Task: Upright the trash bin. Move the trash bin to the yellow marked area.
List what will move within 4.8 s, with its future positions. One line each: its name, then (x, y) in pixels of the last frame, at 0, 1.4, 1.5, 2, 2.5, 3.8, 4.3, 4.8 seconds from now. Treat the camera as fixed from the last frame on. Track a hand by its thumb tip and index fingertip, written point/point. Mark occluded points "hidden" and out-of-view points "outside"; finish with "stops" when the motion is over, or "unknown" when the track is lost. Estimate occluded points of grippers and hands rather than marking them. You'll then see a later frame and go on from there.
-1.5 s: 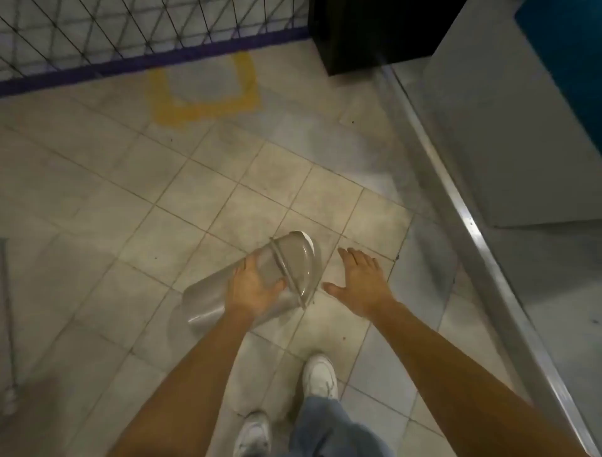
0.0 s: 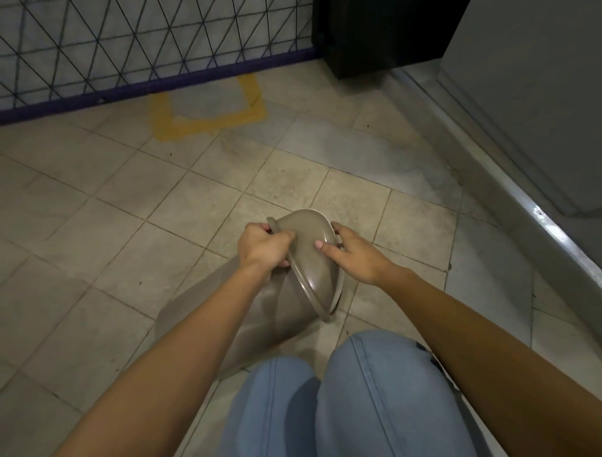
beige trash bin with white swing lid: (268, 292) (269, 259) (269, 257) (265, 261) (262, 263) (232, 169) (228, 144) (206, 120)
left hand: (290, 232)/(288, 235) (195, 222)/(197, 228) (195, 224)/(200, 227) (195, 257)/(189, 235) (229, 332)/(204, 245) (229, 209)/(180, 161) (227, 181)/(172, 148) (201, 149)/(155, 128)
right hand: (315, 238)/(326, 222) (340, 203)/(323, 231) (341, 201)/(321, 226) (304, 249)/(317, 225) (308, 315)/(310, 227) (266, 204)/(275, 139) (261, 174)/(268, 113) (234, 148)/(244, 97)

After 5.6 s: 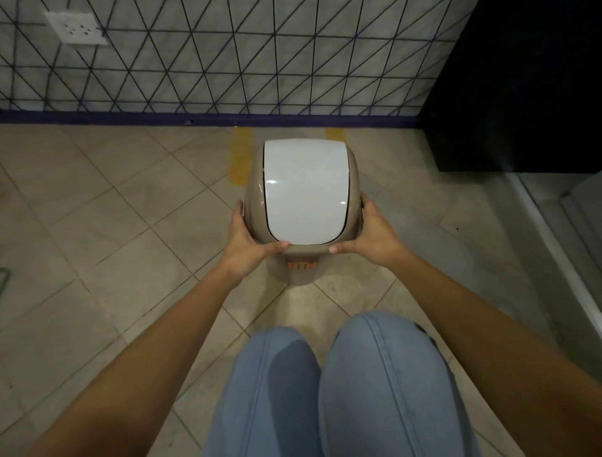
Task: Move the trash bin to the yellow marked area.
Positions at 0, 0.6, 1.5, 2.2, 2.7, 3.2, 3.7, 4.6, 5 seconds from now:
beige trash bin with white swing lid: (303, 209) (302, 194) (303, 155) (294, 130) (287, 122) (293, 108) (293, 99) (296, 76) (295, 69)
left hand: (290, 246)/(244, 202) (281, 231)/(245, 190) (287, 193)/(259, 153) (279, 165)/(253, 131) (273, 152)/(246, 118) (280, 137)/(261, 104) (277, 129)/(260, 98) (284, 101)/(256, 55) (282, 92)/(257, 48)
right hand: (326, 254)/(349, 195) (326, 233)/(351, 182) (318, 195)/(349, 135) (311, 165)/(338, 107) (303, 155)/(330, 97) (308, 139)/(335, 86) (307, 129)/(332, 75) (311, 103)/(335, 55) (308, 95)/(331, 49)

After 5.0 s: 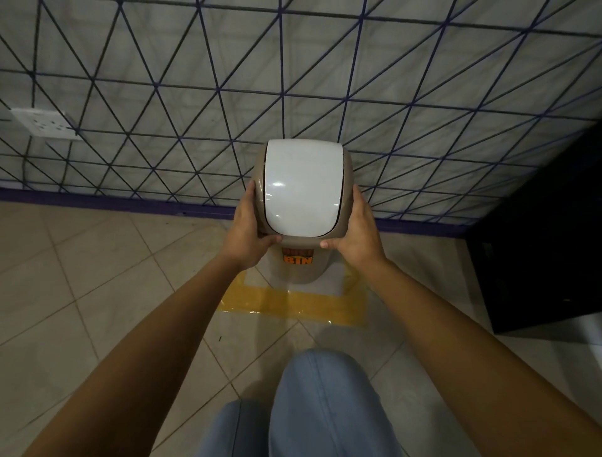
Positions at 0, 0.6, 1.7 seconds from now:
left hand: (281, 240)/(252, 181) (278, 237)/(256, 196) (278, 242)/(249, 212)
right hand: (318, 245)/(356, 184) (318, 243)/(352, 196) (315, 239)/(352, 199)

